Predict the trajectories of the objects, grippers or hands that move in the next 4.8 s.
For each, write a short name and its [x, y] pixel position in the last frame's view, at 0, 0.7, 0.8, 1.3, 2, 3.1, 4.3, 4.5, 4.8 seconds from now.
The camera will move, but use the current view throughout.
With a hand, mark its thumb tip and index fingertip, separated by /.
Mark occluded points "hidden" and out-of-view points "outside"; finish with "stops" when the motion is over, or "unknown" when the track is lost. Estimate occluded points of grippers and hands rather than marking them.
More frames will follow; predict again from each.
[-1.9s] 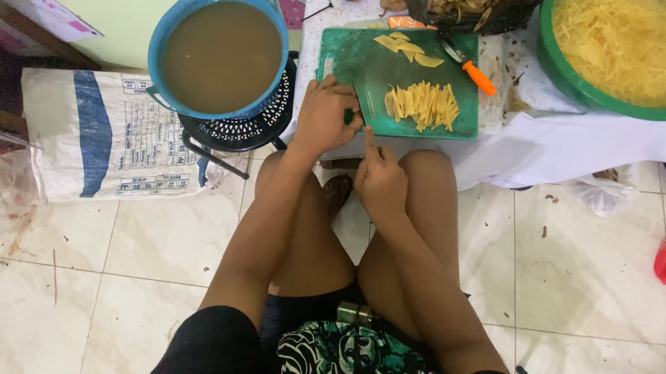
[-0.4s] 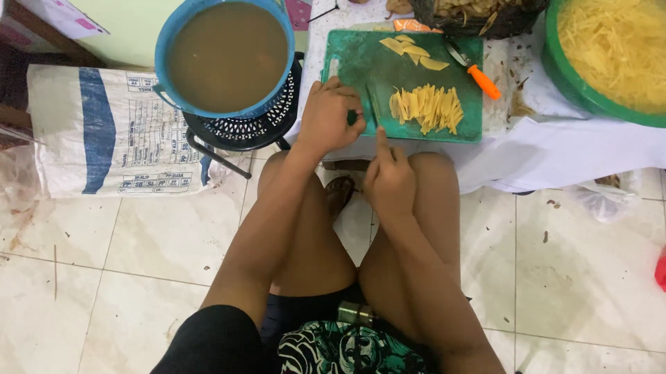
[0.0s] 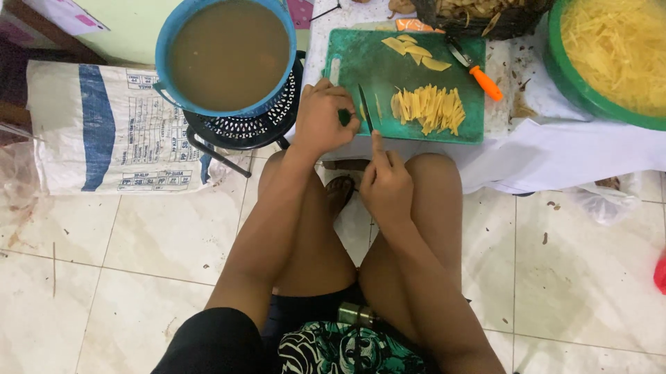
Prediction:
black-handled kitchen knife: [370, 125] [372, 124] [378, 125] [381, 125] [393, 124] [418, 115] [458, 110] [452, 116] [414, 123]
thin yellow potato slice: [418, 50] [418, 50] [418, 50] [418, 50] [418, 50] [418, 50] [410, 31] [385, 50] [367, 70]
left hand: [354, 117]/[353, 117] [362, 117]/[360, 116] [362, 120]/[360, 119] [371, 116]/[371, 116] [363, 109]/[367, 99] [373, 77]/[377, 70] [398, 37]/[404, 29] [375, 50]/[382, 47] [360, 71]/[364, 63]
right hand: [379, 158]/[374, 132] [379, 156]/[377, 128] [384, 157]/[383, 130] [385, 157]/[385, 129] [397, 153]/[397, 126] [421, 147]/[426, 120] [468, 140]/[451, 116] [460, 140]/[453, 116] [421, 150]/[420, 127]

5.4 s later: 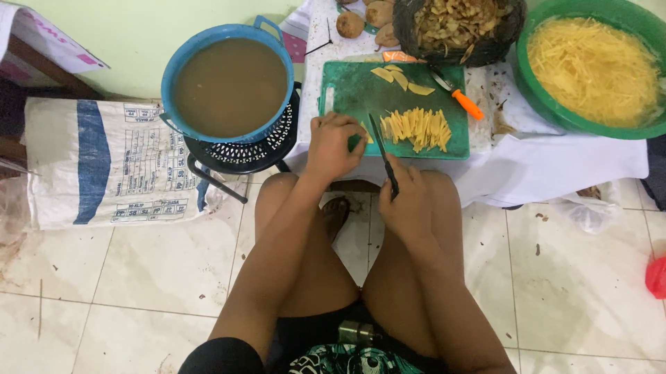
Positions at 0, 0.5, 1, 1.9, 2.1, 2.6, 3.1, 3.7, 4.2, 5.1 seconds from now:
black-handled kitchen knife: [383, 154] [379, 151] [376, 147] [380, 143] [374, 144] [370, 140] [373, 143] [369, 141] [372, 146] [374, 145]
right hand: [391, 179]/[388, 153] [388, 176]/[382, 150] [386, 173]/[379, 148] [386, 176]/[382, 146] [384, 177]/[376, 148] [379, 173]/[372, 142] [383, 174]/[375, 147] [378, 172]/[371, 142] [383, 176]/[373, 148] [383, 177]/[376, 149]

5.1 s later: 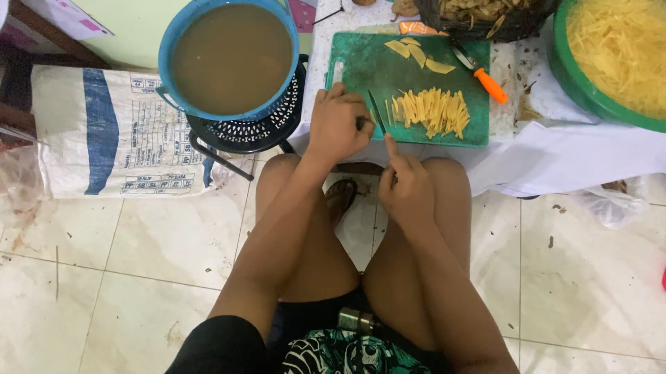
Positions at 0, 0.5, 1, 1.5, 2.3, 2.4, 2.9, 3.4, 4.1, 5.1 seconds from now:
black-handled kitchen knife: [384, 130] [379, 129] [388, 123] [395, 122] [418, 127] [418, 127] [481, 127] [491, 135] [472, 132] [387, 128]
thin yellow potato slice: [440, 66] [440, 66] [440, 66] [440, 66] [440, 66] [440, 66] [440, 66] [446, 73] [396, 67] [376, 113]
left hand: [367, 122]/[366, 123] [368, 124]/[368, 122] [368, 123]/[366, 125] [375, 116]/[387, 99] [430, 126]/[426, 114] [433, 127]/[428, 116] [407, 86]/[415, 61] [433, 74]/[441, 64] [384, 73]/[394, 61] [367, 120]/[368, 118]
right hand: [393, 165]/[387, 135] [389, 163]/[382, 133] [395, 155]/[391, 123] [403, 159]/[396, 127] [412, 163]/[404, 144] [410, 163]/[403, 145] [472, 158]/[482, 133] [491, 167]/[488, 143] [473, 163]/[472, 138] [393, 159]/[394, 127]

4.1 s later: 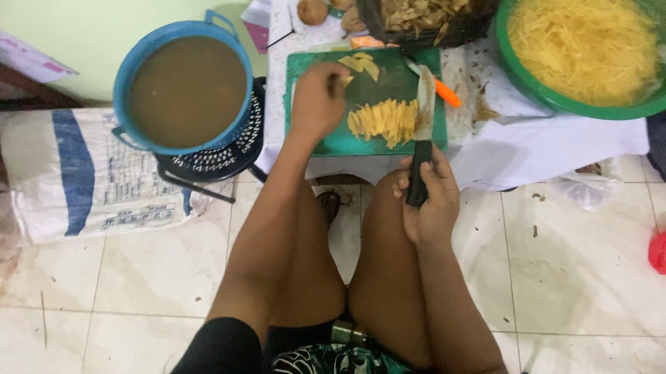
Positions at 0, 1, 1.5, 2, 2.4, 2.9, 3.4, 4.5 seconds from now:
black-handled kitchen knife: [424, 136] [343, 140] [339, 139] [340, 141] [346, 139] [338, 139] [343, 134] [343, 134]
thin yellow potato slice: [347, 80] [332, 126] hidden hidden hidden hidden hidden hidden
left hand: [336, 87]/[343, 75] [326, 134]/[327, 132] stops
right hand: [427, 167]/[425, 141] [353, 169]/[349, 139] [347, 178]/[341, 146] [346, 179]/[341, 146] [350, 174]/[348, 143] [346, 174]/[339, 145] [348, 169]/[345, 140] [349, 171]/[346, 140]

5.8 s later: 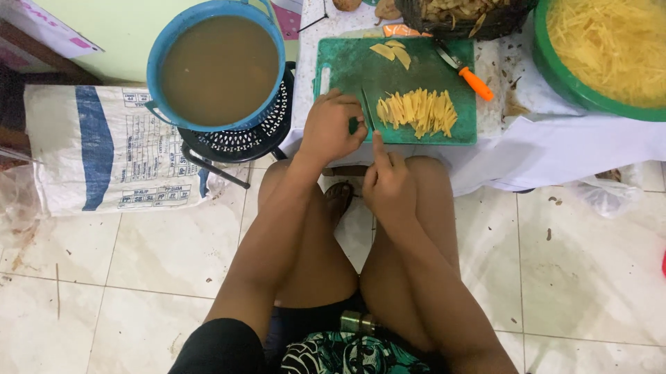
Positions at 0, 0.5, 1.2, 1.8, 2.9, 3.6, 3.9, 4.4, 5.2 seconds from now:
black-handled kitchen knife: [373, 127] [368, 126] [369, 130] [367, 128] [385, 136] [404, 139] [419, 129] [411, 131] [395, 127]
thin yellow potato slice: [382, 51] [382, 51] [382, 51] [382, 51] [382, 51] [382, 51] [382, 51] [389, 53] [362, 95]
left hand: [360, 125]/[358, 126] [361, 124]/[360, 123] [353, 123]/[353, 123] [361, 125]/[359, 123] [339, 108]/[344, 101] [410, 122]/[410, 119] [390, 90]/[392, 63] [374, 57]/[394, 36] [356, 94]/[354, 94]
right hand: [380, 163]/[377, 132] [372, 162]/[371, 130] [376, 167]/[373, 137] [373, 165]/[372, 133] [395, 169]/[389, 139] [407, 165]/[397, 145] [415, 163]/[423, 134] [408, 165]/[416, 137] [401, 159]/[399, 128]

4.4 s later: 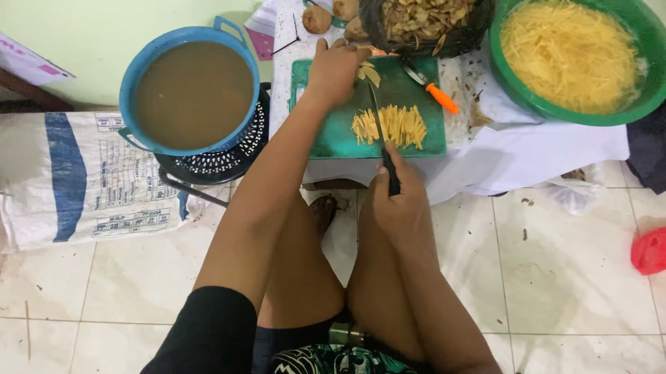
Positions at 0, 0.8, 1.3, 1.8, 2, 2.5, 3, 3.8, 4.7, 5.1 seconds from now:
black-handled kitchen knife: [382, 140] [366, 137] [357, 144] [350, 144] [349, 144] [348, 145] [349, 140] stops
thin yellow potato slice: [360, 70] [337, 109] [341, 126] [342, 132] hidden hidden hidden hidden hidden hidden
left hand: [347, 74]/[364, 54] [330, 108]/[330, 109] [334, 130]/[335, 126] [335, 138]/[337, 136] stops
right hand: [381, 172]/[386, 145] [374, 166]/[369, 138] [369, 167]/[360, 142] [360, 174]/[352, 147] [358, 172]/[352, 143] [359, 177]/[351, 148] [355, 176]/[353, 145] [355, 173]/[350, 144] [355, 173]/[347, 146] [360, 170]/[353, 142]

